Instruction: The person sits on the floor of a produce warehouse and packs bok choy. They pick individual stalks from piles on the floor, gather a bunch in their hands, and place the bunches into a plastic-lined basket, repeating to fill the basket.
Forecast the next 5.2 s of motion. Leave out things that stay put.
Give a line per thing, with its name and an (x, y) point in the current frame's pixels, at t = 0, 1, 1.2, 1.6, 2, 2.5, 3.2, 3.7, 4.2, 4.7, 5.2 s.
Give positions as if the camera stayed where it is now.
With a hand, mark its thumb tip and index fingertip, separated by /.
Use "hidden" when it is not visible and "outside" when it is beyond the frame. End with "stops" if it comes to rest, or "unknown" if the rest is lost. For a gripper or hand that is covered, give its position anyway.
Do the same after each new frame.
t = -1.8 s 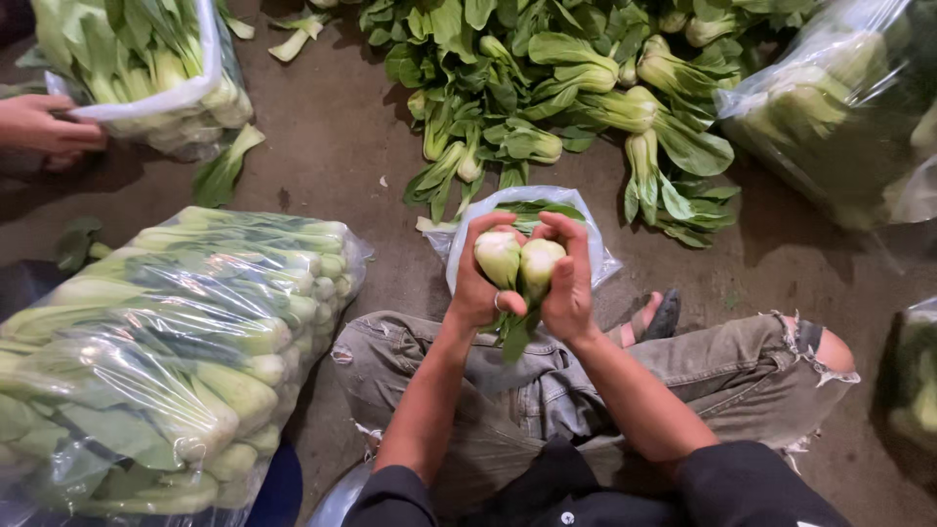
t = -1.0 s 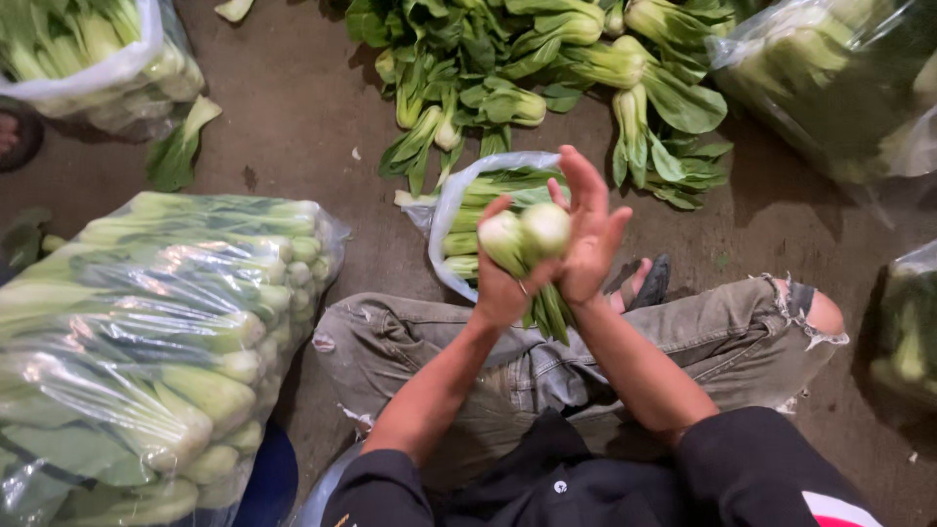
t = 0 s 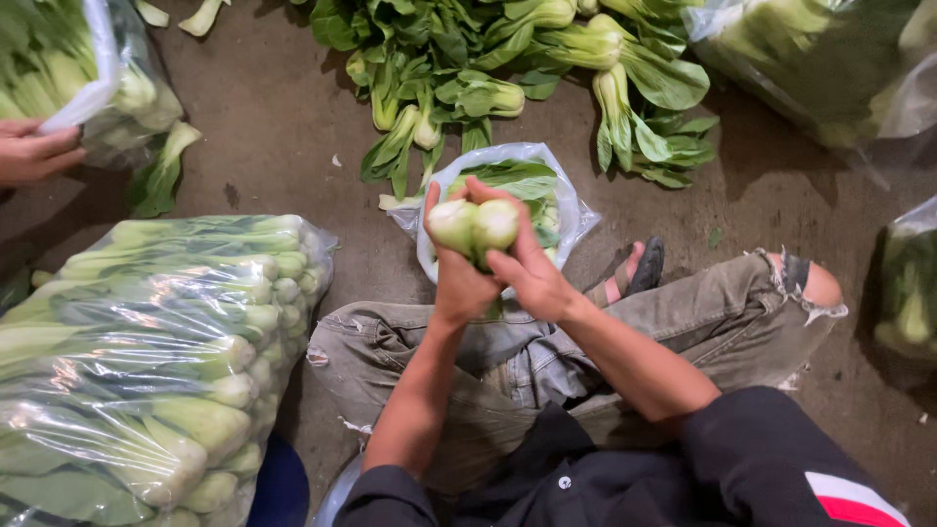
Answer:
bunch of bok choy: (474, 230) (475, 234) (495, 243) (538, 253) (543, 264) (541, 257) (533, 230) (477, 249) (501, 271) (476, 274) (437, 259)
bok choy stalk with white base: (613, 111) (603, 129) (584, 135) (538, 186) (518, 203) (517, 200) (558, 181) (527, 187) (530, 206) (488, 213) (466, 215)
left hand: (522, 260)/(432, 191) (512, 263)/(446, 174) (529, 279)/(477, 173) (556, 296)/(517, 185) (565, 292)/(472, 185) (566, 288)/(479, 192) (561, 283)/(505, 205) (514, 257)/(473, 204) (545, 298)/(481, 189) (511, 323)/(464, 190) (437, 279)/(446, 202)
right hand: (495, 255)/(490, 185) (611, 121)/(621, 100) (605, 143)/(586, 106) (560, 187)/(534, 167) (579, 203)/(514, 181) (566, 195)/(501, 178) (559, 210)/(545, 177) (556, 222)/(548, 166) (542, 317)/(544, 185) (479, 291)/(516, 190) (508, 295)/(497, 196)

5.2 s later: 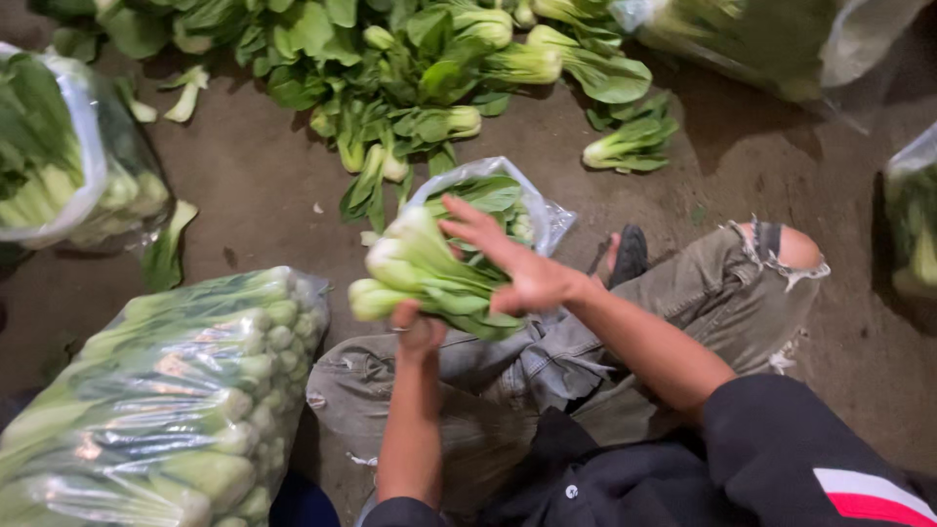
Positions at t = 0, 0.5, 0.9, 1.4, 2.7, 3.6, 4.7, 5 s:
bunch of bok choy: (413, 285) (433, 298) (447, 295) (458, 295) (602, 332) (578, 333) (494, 268) (505, 259)
bok choy stalk with white base: (427, 240) (432, 246) (452, 244) (469, 239) (584, 260) (573, 272) (488, 226) (492, 221)
pale green bok choy stalk: (524, 63) (524, 63) (529, 49) (542, 160) (558, 226) (569, 247) (493, 191) (493, 186)
small open plastic bag of bok choy: (482, 220) (482, 220) (482, 220) (482, 220) (482, 220) (482, 220) (450, 247) (459, 243)
left hand: (413, 305)/(418, 229) (454, 329)/(421, 231) (476, 320)/(427, 220) (487, 322)/(450, 216) (585, 296)/(532, 239) (615, 337)/(548, 255) (467, 264)/(481, 206) (483, 260)/(486, 196)
right hand: (484, 308)/(457, 216) (539, 61)/(534, 79) (542, 34)/(548, 45) (552, 144)/(563, 117) (631, 247)/(565, 225) (651, 333)/(582, 259) (509, 238)/(515, 237) (522, 234)/(525, 236)

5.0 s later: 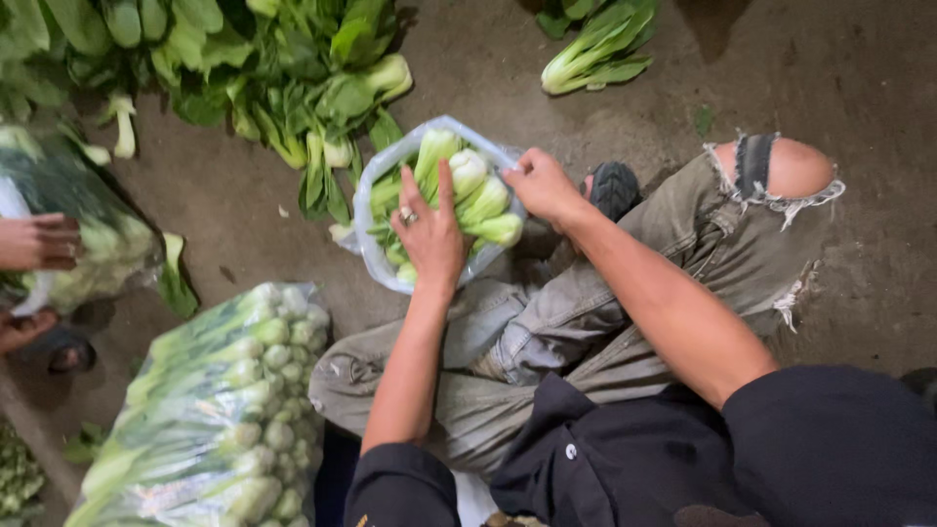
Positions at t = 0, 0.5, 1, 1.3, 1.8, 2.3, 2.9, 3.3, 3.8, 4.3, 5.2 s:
bunch of bok choy: (485, 217) (490, 212) (479, 218) (467, 223) (479, 218) (477, 215) (471, 227) (476, 238) (471, 235) (472, 230) (461, 246)
left hand: (466, 218)/(443, 156) (522, 248)/(500, 210) (498, 247)/(473, 236) (475, 255)/(455, 240) (481, 243)/(476, 225) (492, 249)/(473, 234) (449, 227)/(464, 199) (464, 232)/(471, 203) (457, 231)/(471, 206) (476, 185)/(459, 173) (469, 199)/(456, 173)
right hand: (506, 174)/(513, 172) (520, 180)/(514, 157) (510, 180)/(506, 179) (505, 197)/(502, 201) (505, 218)/(510, 194) (520, 181)/(524, 168) (511, 181)/(515, 175) (514, 196)/(524, 185) (524, 173)/(535, 166) (496, 155)/(496, 150) (501, 164)/(497, 162)

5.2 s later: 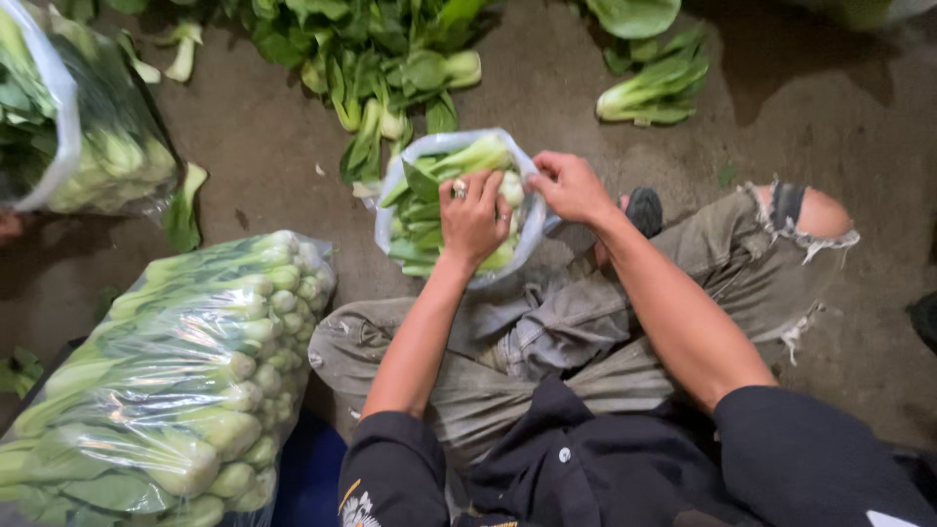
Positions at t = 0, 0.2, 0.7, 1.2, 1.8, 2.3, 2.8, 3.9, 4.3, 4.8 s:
bunch of bok choy: (489, 240) (489, 240) (489, 240) (489, 240) (489, 240) (489, 240) (538, 213) (530, 213) (544, 206) (553, 195)
bok choy stalk with white base: (501, 190) (505, 187) (520, 175) stops
pale green bok choy stalk: (471, 160) (477, 153) (491, 154) (508, 144) stops
small open plastic bag of bok choy: (460, 206) (458, 205) (458, 203) (472, 199) (518, 182) (504, 188) (503, 192) (502, 195) (514, 180) (523, 173)
left hand: (501, 199)/(497, 172) (501, 171)/(478, 150) (482, 168)/(488, 139) (450, 144)/(448, 120) (427, 236)/(425, 238) (533, 234)/(522, 213) (533, 214)/(536, 206) (543, 236)/(529, 219) (540, 205)/(520, 198) (551, 198)/(527, 192)
right hand: (532, 179)/(528, 178) (526, 163)/(523, 164) (523, 147)/(522, 146) (549, 142)/(557, 139) (576, 113)/(585, 103) (567, 164)/(583, 149) (568, 167)/(576, 161) (556, 243)/(555, 234) (604, 251)/(560, 217) (612, 246)/(590, 205)

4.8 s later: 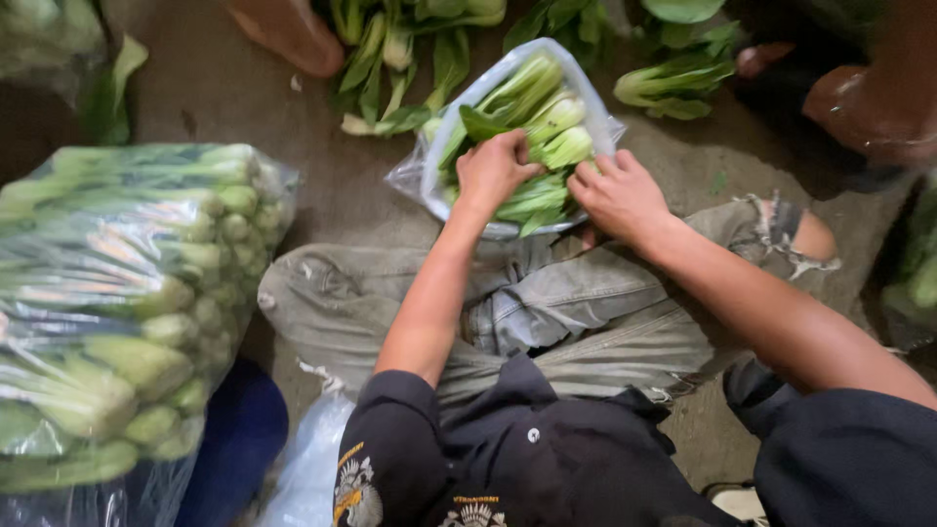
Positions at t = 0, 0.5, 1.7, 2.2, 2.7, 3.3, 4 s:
bunch of bok choy: (548, 170) (571, 169) (547, 201) stops
small open plastic bag of bok choy: (518, 141) (532, 138) (515, 164) (529, 157) (523, 152) (513, 158) (513, 158)
left hand: (543, 172)/(520, 161) (597, 199)/(590, 152) (555, 194)/(558, 152) (457, 131)/(447, 117) (437, 125)/(420, 109) (534, 391)/(526, 366) (521, 353)/(536, 327)
right hand: (593, 233)/(582, 187) (612, 143)/(625, 139) (598, 128)/(596, 126) (485, 199)/(492, 125) (494, 174)/(501, 111) (517, 323)/(506, 307) (534, 304)/(521, 267)

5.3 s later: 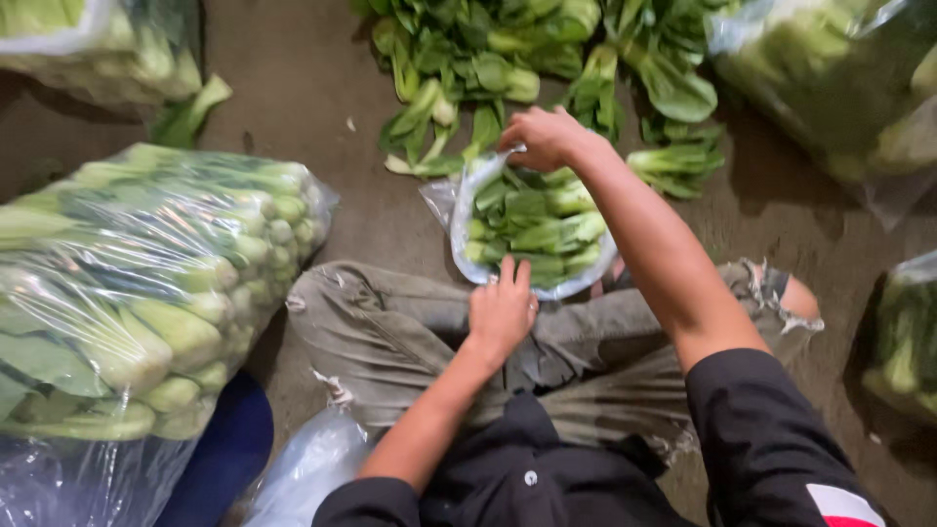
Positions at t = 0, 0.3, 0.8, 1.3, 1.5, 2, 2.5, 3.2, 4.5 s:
pale green bok choy stalk: (546, 179) (546, 179) (546, 179) (546, 179) (546, 179) (560, 168) (572, 155) stops
small open plastic bag of bok choy: (533, 222) (542, 212) (544, 205) (544, 206) (538, 212) (517, 218) (539, 209) stops
left hand: (533, 298)/(525, 262) (525, 299)/(516, 280) (475, 241)/(464, 225) (477, 226)/(478, 214) (552, 191)/(555, 175) (535, 187)/(551, 154) (549, 154)/(559, 126) (548, 250)/(554, 230) (523, 213)/(529, 176)
right hand: (516, 162)/(505, 150) (521, 118)/(525, 116) (596, 142)/(602, 112) (523, 279)/(520, 260) (599, 162)/(606, 147) (587, 174)/(580, 168) (590, 170)/(596, 150) (562, 218)/(567, 189) (574, 247)/(585, 216)

